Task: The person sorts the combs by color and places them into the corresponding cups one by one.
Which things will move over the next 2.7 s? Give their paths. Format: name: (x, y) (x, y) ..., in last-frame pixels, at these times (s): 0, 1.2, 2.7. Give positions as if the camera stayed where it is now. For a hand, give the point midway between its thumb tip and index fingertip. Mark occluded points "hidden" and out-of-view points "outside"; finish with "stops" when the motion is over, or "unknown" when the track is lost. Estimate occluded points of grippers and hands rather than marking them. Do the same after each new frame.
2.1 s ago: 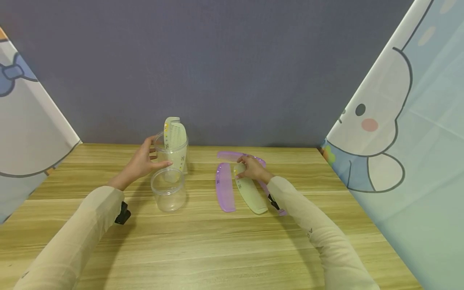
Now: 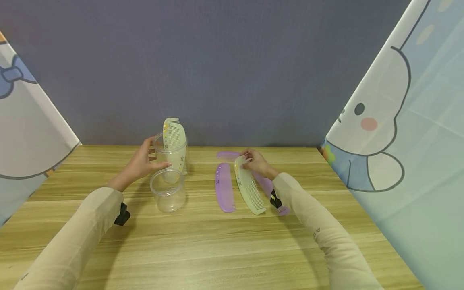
pale yellow-green comb: (247, 187) (246, 169) hidden
right hand: (240, 161) (240, 143) unknown

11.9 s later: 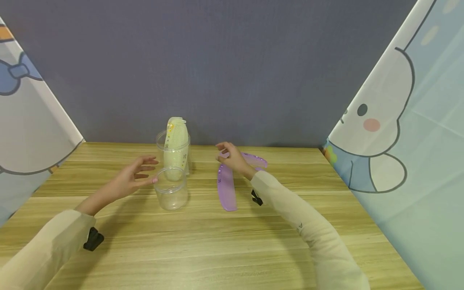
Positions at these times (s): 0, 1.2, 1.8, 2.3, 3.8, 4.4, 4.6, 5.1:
purple comb: (226, 186) (226, 186) (226, 186) (226, 187) (224, 186) (223, 184) (223, 182) (222, 177)
left hand: (151, 169) (158, 186) stops
right hand: (214, 152) (224, 167) (223, 168) (223, 168) (224, 165) (225, 160) (225, 157) (225, 149)

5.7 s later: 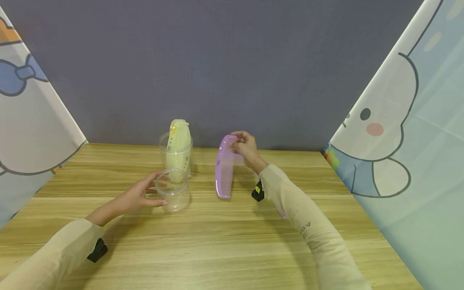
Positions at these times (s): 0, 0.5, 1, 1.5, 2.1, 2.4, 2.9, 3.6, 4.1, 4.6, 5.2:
purple comb: (224, 167) (224, 155) (220, 147) (207, 143) (193, 139) (186, 143) (179, 158) (176, 175) stops
right hand: (230, 140) (231, 128) (227, 119) (215, 113) (205, 108) (197, 113) (186, 130) (180, 148) (181, 150) (181, 150) (187, 148)

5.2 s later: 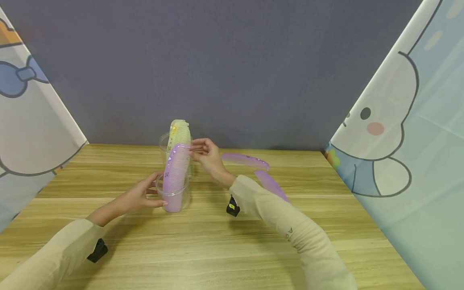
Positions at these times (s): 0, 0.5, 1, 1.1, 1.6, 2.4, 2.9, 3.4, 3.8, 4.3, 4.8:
right hand: (188, 148) (209, 149) (231, 156) (234, 158) (252, 167) (266, 172) (265, 177) (263, 178) (263, 177) (265, 175) (265, 172)

